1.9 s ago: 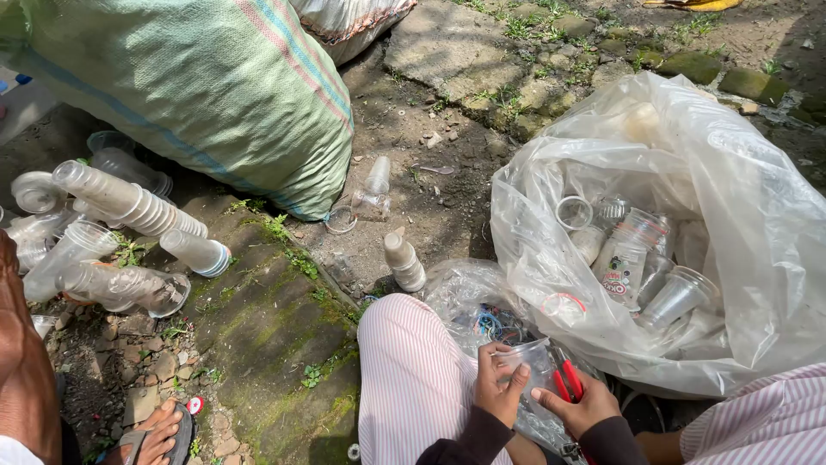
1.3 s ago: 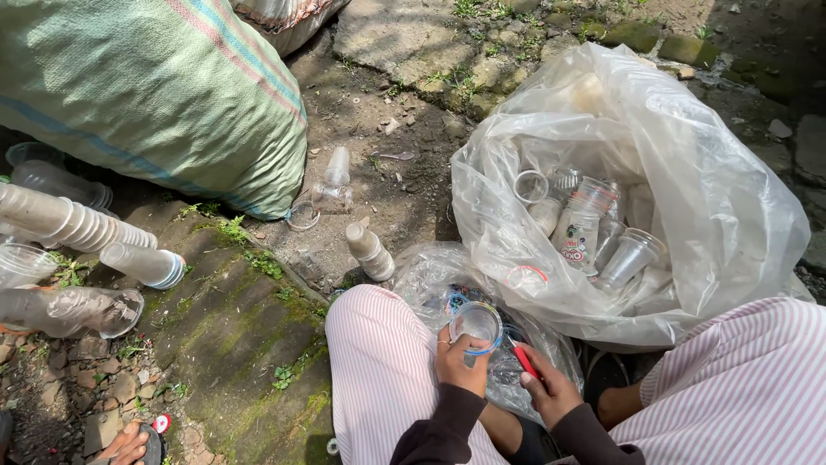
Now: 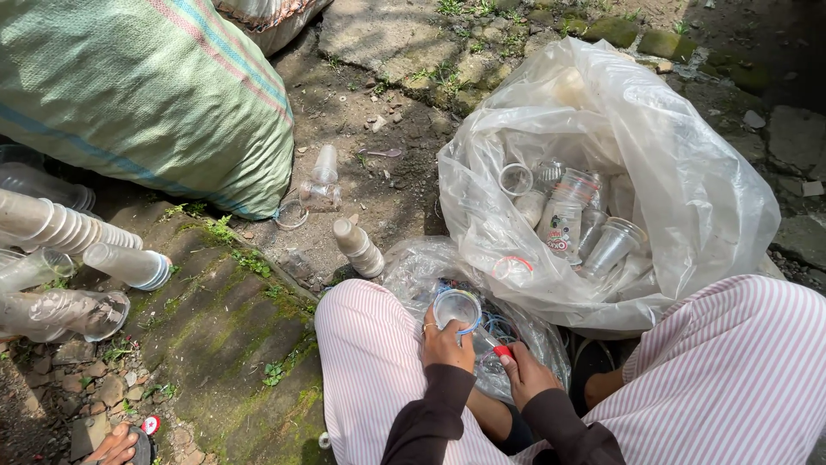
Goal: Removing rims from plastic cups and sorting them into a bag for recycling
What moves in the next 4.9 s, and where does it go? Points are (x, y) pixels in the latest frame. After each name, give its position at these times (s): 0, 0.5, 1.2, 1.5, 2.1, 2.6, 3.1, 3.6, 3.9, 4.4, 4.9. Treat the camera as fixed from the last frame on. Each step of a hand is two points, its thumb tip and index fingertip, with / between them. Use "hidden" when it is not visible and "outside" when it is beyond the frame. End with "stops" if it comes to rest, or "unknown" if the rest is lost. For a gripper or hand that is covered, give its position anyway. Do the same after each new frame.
clear plastic cup: (457, 314) (462, 318) (471, 325) (486, 323) (478, 349) (479, 351) (482, 347) (476, 344) (472, 350) (470, 351) (478, 354)
red and black box cutter: (507, 357) (499, 352) (509, 328) (521, 346) (515, 349) (510, 354) (510, 339) (507, 349) (508, 351) (505, 350) (514, 348)
left hand: (467, 336)/(465, 334) (467, 346)/(467, 339) (479, 350)/(476, 346) (484, 351)/(486, 344) (470, 325)/(464, 320) (469, 332)/(467, 333) (469, 339)/(471, 332) (467, 338)/(466, 333) (472, 341)/(467, 329) (473, 343)/(468, 332) (480, 342)/(466, 319)
right hand: (506, 358)/(510, 356) (494, 356)/(507, 355) (501, 322)/(500, 339) (505, 329)/(509, 334) (503, 341)/(506, 338) (502, 348)/(507, 347) (505, 335)/(506, 338) (500, 345)/(506, 346) (497, 349)/(506, 345) (496, 348)/(505, 346) (495, 353)/(504, 358)

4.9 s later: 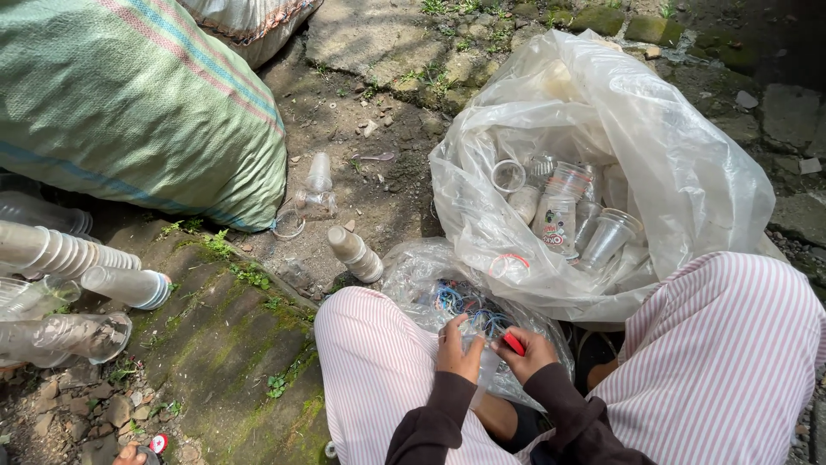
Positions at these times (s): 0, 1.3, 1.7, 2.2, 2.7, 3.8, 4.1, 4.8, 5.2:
clear plastic cup: (479, 351) (480, 358) (477, 351) (471, 349) (474, 349) (466, 344) (464, 347) (468, 329) (473, 330)
red and black box cutter: (514, 344) (521, 360) (516, 358) (502, 356) (504, 349) (492, 343) (490, 345) (513, 332) (512, 323)
left hand: (480, 339)/(466, 318) (494, 387)/(484, 359) (495, 373)/(475, 349) (496, 366)/(479, 351) (492, 369)/(472, 344) (456, 334)/(456, 334) (452, 334)/(452, 333) (451, 332)/(446, 326) (468, 346)/(454, 329)
right hand: (496, 350)/(505, 354) (508, 362)/(508, 351) (501, 362)/(512, 347) (490, 359)/(501, 348) (492, 351)/(505, 344) (490, 350)/(495, 331) (488, 351)/(496, 340) (496, 335)/(506, 337) (498, 343)/(499, 327)

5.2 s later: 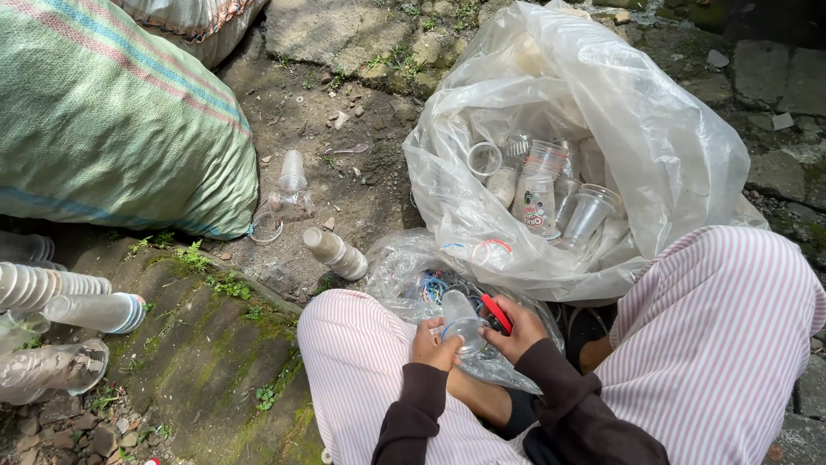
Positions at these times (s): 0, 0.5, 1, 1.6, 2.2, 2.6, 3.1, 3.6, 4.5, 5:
clear plastic cup: (461, 323) (435, 315) (433, 325) (434, 329) (442, 351) (466, 330) (454, 334) (450, 336) (443, 358) (445, 372)
red and black box cutter: (498, 314) (483, 346) (487, 348) (500, 342) (519, 309) (507, 326) (499, 352) (497, 345) (496, 344) (499, 355)
left hand: (457, 340)/(442, 323) (444, 329)/(436, 322) (448, 336)/(451, 326) (450, 343)/(450, 337) (446, 367)/(451, 345) (484, 356)/(443, 319) (466, 349)/(458, 327) (467, 355)/(463, 323) (452, 340)/(452, 337) (454, 359)/(459, 345)
right hand: (485, 335)/(486, 319) (475, 351)/(476, 340) (468, 352)/(478, 341) (475, 350)/(489, 337) (516, 313)/(517, 302) (488, 333)/(493, 334) (497, 334)/(489, 343) (488, 342)/(484, 338) (485, 348)/(481, 335) (486, 362)/(479, 350)

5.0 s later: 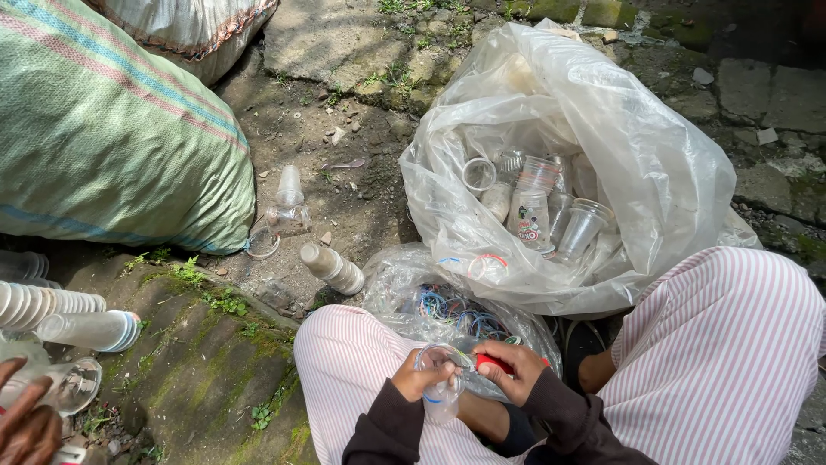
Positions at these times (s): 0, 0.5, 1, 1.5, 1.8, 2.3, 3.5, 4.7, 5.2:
clear plastic cup: (440, 382) (436, 390) (437, 370) (429, 327) (426, 334) (427, 334) (418, 334) (421, 339) (402, 345)
red and black box cutter: (494, 364) (494, 368) (491, 357) (480, 353) (477, 354) (477, 352) (473, 356) (477, 356) (497, 348)
left hand: (449, 369)/(454, 354) (447, 381)/(454, 382) (395, 323)/(458, 349) (436, 338)/(434, 315) (442, 339)/(437, 328) (450, 344)/(449, 340) (441, 341)/(437, 329) (441, 352)/(437, 344) (420, 352)/(424, 347)
right hand: (481, 371)/(474, 360) (479, 378)/(473, 361) (479, 358)/(463, 336) (476, 355)/(466, 333) (473, 357)/(466, 326) (475, 357)/(469, 326) (482, 378)/(473, 331) (468, 362)/(472, 349) (489, 355)/(493, 341)

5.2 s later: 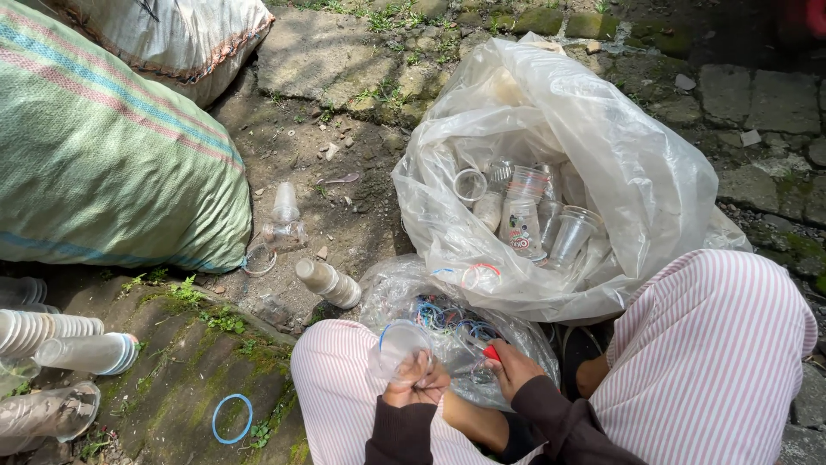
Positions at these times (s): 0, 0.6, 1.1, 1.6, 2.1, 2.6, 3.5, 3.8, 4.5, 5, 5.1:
clear plastic cup: (400, 355) (419, 348) (418, 361) (412, 355) (418, 356) (433, 362) (443, 358) (445, 366) (429, 392) stops
red and black box cutter: (494, 355) (473, 365) (478, 366) (484, 355) (474, 373) (490, 356) (495, 362) (485, 366) (476, 382) stops
left hand: (419, 361)/(422, 356) (444, 369)/(442, 343) (443, 373)/(441, 366) (431, 365)/(433, 361) (445, 370)/(449, 364) (449, 369)/(446, 384) (461, 378)/(419, 337) (445, 360)/(447, 347) (451, 389)/(456, 383) (450, 396)/(453, 404) (453, 396)/(454, 407)
right hand: (487, 362)/(491, 348) (463, 371)/(461, 363) (467, 371)/(468, 363) (477, 359)/(473, 356) (464, 377)/(462, 373) (476, 361)/(477, 348) (472, 358)/(461, 327) (471, 369)/(459, 335) (468, 385)/(447, 355) (473, 385)/(450, 359) (474, 385)/(451, 362)

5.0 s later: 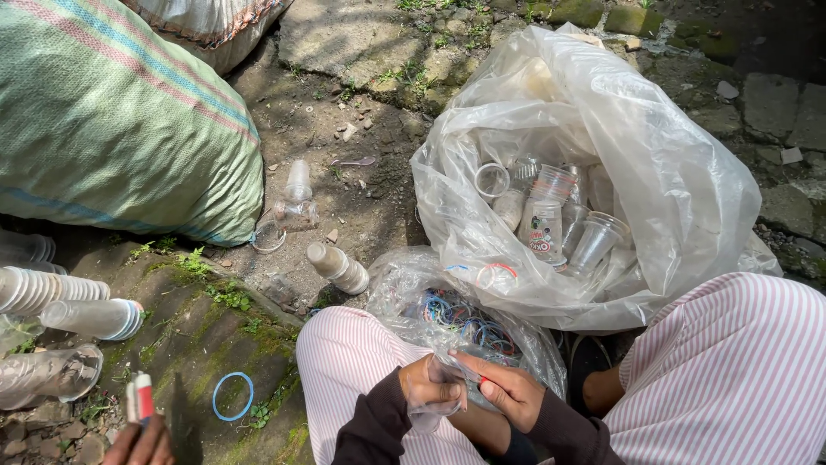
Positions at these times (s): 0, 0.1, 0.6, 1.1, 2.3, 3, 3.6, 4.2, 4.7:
clear plastic cup: (436, 390) (439, 392) (464, 412) (447, 353) (443, 341) (308, 249) (327, 263) (307, 267) (307, 267)
red and black box cutter: (484, 380) (484, 381) (489, 339) (483, 357) (481, 367) (501, 367) (492, 357) (495, 368) (475, 377)
left hand: (457, 394)/(459, 403) (460, 395)/(460, 405) (479, 435)/(481, 439) (433, 339)/(411, 301) (428, 317)/(430, 301) (306, 243)/(286, 233) (336, 257)/(313, 242) (311, 348)/(300, 338) (310, 458)/(285, 454)
right hand: (483, 386)/(460, 357) (484, 386)/(461, 360) (491, 341)/(476, 323) (452, 399)/(464, 318) (471, 351)/(470, 347) (488, 357)/(491, 335) (495, 328)/(477, 328) (494, 363)/(485, 325) (468, 370)/(460, 350)

